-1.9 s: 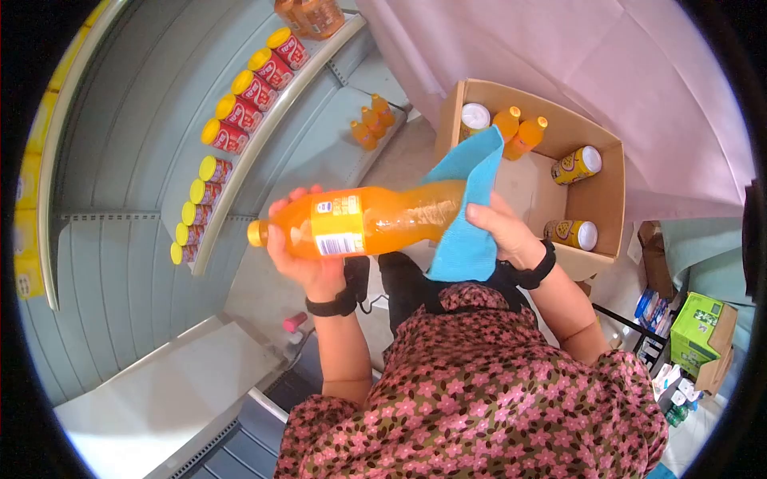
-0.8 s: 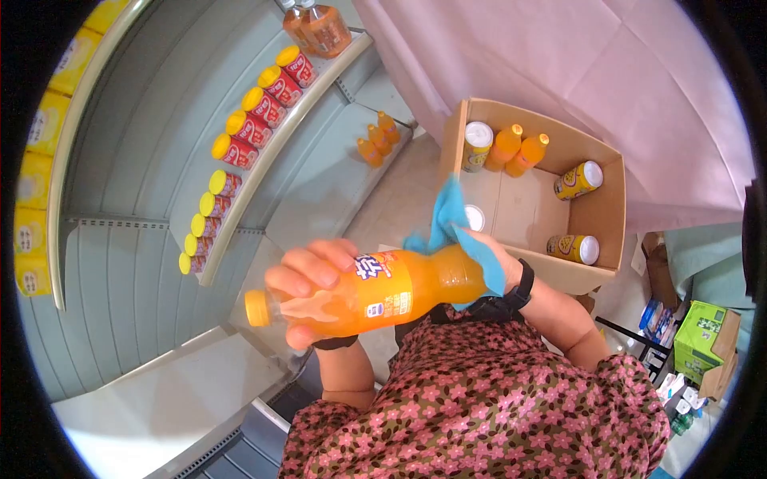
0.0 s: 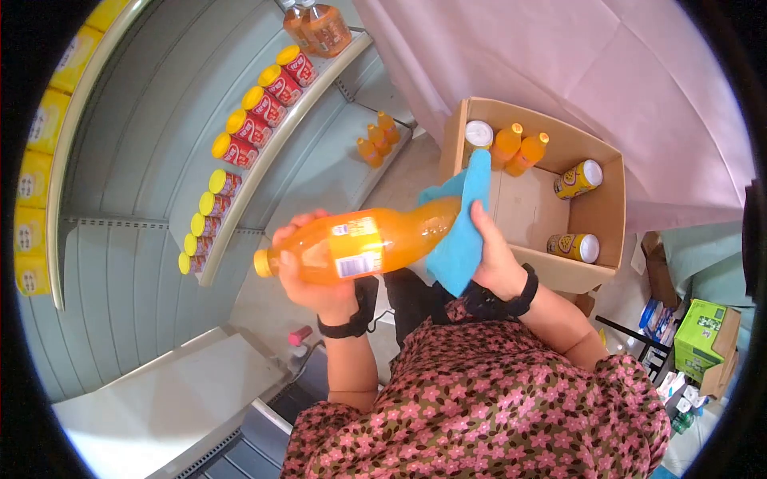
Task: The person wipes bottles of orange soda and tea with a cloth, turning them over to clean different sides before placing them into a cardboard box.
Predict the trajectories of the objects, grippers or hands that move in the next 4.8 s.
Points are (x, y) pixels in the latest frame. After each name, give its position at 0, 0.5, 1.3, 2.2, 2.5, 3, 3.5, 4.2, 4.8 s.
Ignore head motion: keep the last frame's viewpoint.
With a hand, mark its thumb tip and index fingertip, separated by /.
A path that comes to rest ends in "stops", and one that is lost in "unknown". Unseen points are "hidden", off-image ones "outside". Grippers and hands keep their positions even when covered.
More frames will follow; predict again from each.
blue cloth: (461, 239) (457, 245) (524, 107) (577, 132) (573, 153) (563, 158) (561, 161) (526, 184) (346, 188)
orange soda bottle: (360, 244) (401, 282) (511, 170) (547, 168) (547, 164) (551, 173) (550, 169) (553, 159) (553, 159)
left hand: (283, 253)/(291, 227) (424, 325)/(405, 288) (538, 139)/(528, 120) (553, 196)/(553, 143) (556, 188)/(540, 148) (551, 213)/(545, 200) (561, 194)/(557, 170) (515, 185)/(514, 177) (338, 197)/(337, 186)
right hand: (476, 202)/(442, 197) (459, 210)/(432, 220) (524, 140)/(544, 119) (581, 157)/(575, 123) (569, 154)/(572, 133) (568, 166)/(570, 149) (566, 167)/(567, 150) (540, 170)/(521, 172) (348, 183)/(351, 187)

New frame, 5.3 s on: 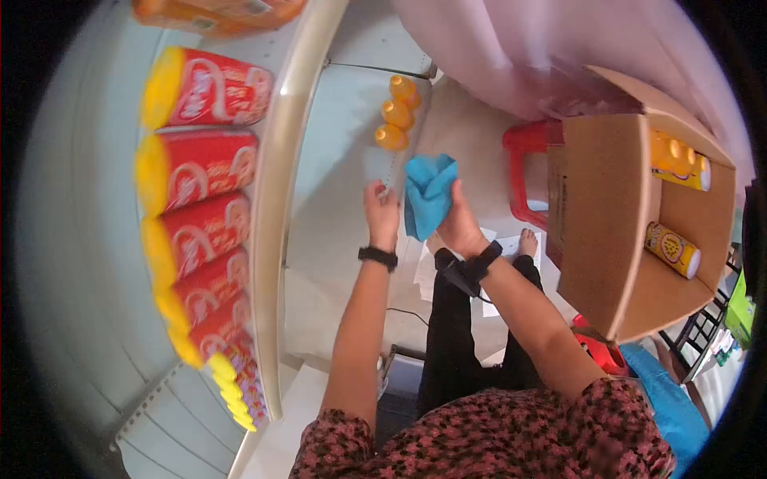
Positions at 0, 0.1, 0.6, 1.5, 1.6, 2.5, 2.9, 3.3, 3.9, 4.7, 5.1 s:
blue cloth: (428, 192) (421, 170) (426, 155) (461, 462) outside hidden hidden hidden hidden hidden (684, 416)
orange soda bottle: (391, 137) (391, 137) (392, 140) (447, 448) (483, 463) (629, 393) (625, 387) (614, 389) (635, 378) (658, 320) (655, 358)
left hand: (394, 189)/(381, 181) (388, 166)/(370, 157) (388, 146)/(384, 134) outside outside (647, 444)/(646, 435) (642, 438)/(649, 415) (635, 436)/(630, 436) (652, 434)/(658, 406) (667, 374)/(672, 373) (665, 427)/(670, 396)
right hand: (459, 177)/(425, 173) (450, 160)/(421, 156) (438, 158)/(423, 155) (473, 478)/(454, 466) outside unknown

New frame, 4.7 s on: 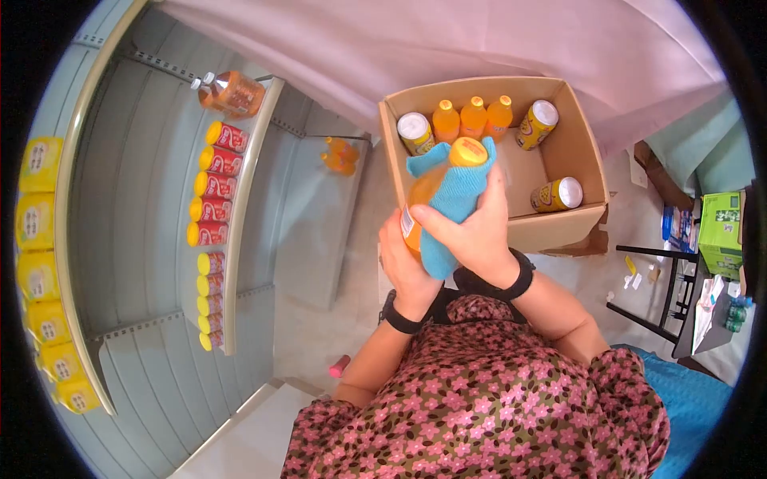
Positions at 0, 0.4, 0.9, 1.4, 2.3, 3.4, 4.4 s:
blue cloth: (453, 201) (421, 230) (395, 252) (411, 222) (385, 223) (438, 245) (398, 230)
orange soda bottle: (431, 204) (394, 215) (365, 221) (390, 225) (336, 204) (324, 240) (300, 239)
left hand: (441, 233)/(400, 207) (425, 261)/(388, 214) (352, 255)/(375, 217) (377, 243)/(393, 216) (333, 219)/(324, 190) (267, 267)/(262, 222) (258, 257)/(248, 219)
right hand: (420, 210)/(465, 146) (392, 258)/(420, 173) (379, 275)/(385, 194) (382, 207)/(371, 165) (393, 247)/(390, 187) (436, 190)/(395, 203) (383, 232)/(379, 205)

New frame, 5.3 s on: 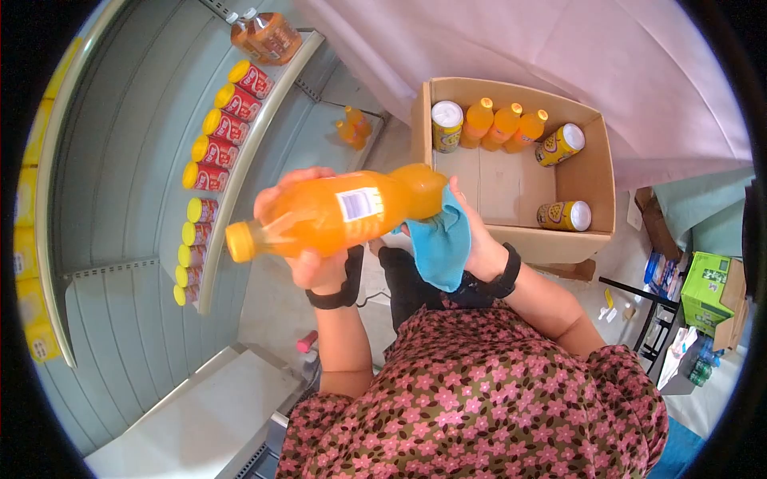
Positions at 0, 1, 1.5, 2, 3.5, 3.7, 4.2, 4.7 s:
blue cloth: (441, 243) (491, 251) (538, 141) (562, 173) (473, 164) (411, 165) (318, 162) (341, 114)
orange soda bottle: (348, 212) (362, 239) (448, 159) (521, 167) (569, 172) stops
left hand: (301, 253)/(269, 186) (305, 262)/(303, 184) (487, 167)/(455, 100) (538, 185)/(533, 134) (484, 182)/(473, 161) (413, 179)/(408, 174) (334, 169)/(326, 148) (325, 127)/(334, 130)
right hand: (455, 175)/(410, 188) (449, 196)/(417, 221) (528, 160)/(520, 126) (552, 152)/(551, 135) (484, 149)/(476, 135) (429, 149)/(427, 131) (333, 149)/(328, 151) (341, 122)/(341, 117)

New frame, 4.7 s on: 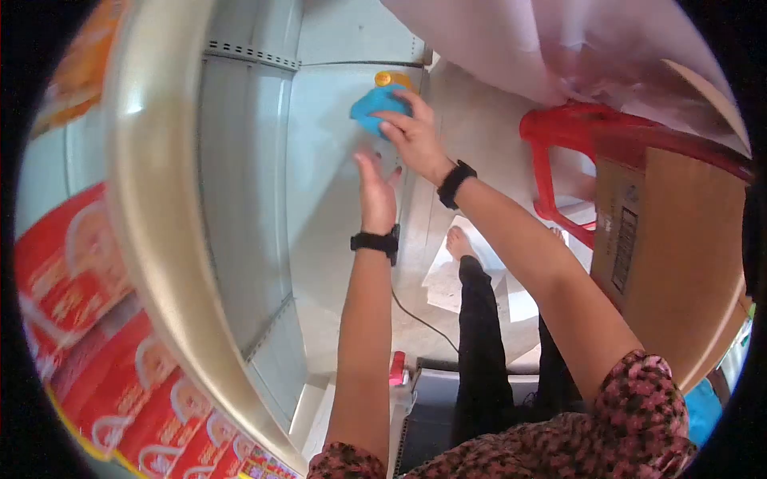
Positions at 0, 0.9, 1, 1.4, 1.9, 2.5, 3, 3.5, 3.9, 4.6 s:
blue cloth: (376, 108) (358, 312) (354, 369) outside hidden hidden hidden hidden hidden hidden
orange soda bottle: (389, 117) (460, 350) (467, 381) (485, 478) outside outside (632, 477) outside outside outside
left hand: (354, 155)/(367, 141) (395, 285)/(374, 270) (392, 323)/(371, 306) outside/(462, 468) unknown
right hand: (383, 127)/(376, 113) (373, 321)/(370, 307) (366, 379)/(365, 367) outside unknown

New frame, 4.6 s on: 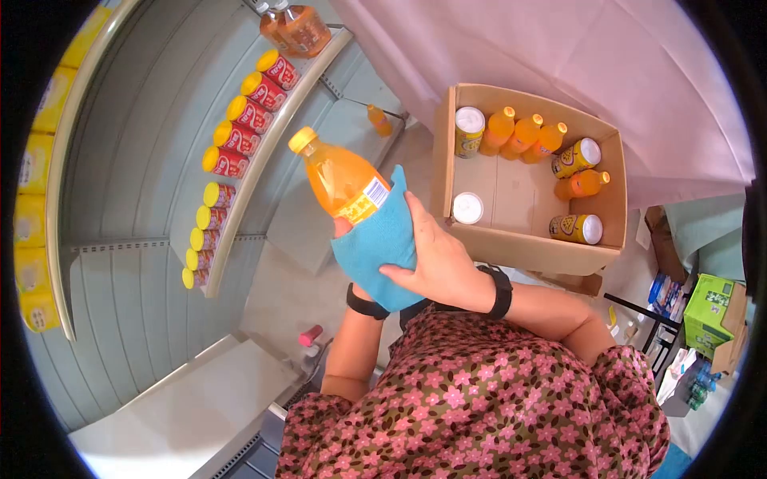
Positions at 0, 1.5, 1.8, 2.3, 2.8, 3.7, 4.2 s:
blue cloth: (381, 245) (428, 301) (443, 272) (474, 199) (448, 204) (475, 194) (426, 222)
orange soda bottle: (356, 198) (365, 247) (345, 231) (362, 216) (360, 211) (374, 198) (358, 202)
left hand: (328, 222)/(382, 188) (271, 253)/(304, 184) (263, 254)/(283, 188) (282, 212)/(316, 182) (290, 203)/(311, 172) (313, 192)/(329, 171) (329, 203)/(324, 172)
right hand: (387, 271)/(410, 192) (431, 236)/(404, 254) (443, 203)/(411, 220) (462, 213)/(444, 191) (439, 193)/(423, 198) (467, 194)/(452, 175) (416, 224)/(419, 202)

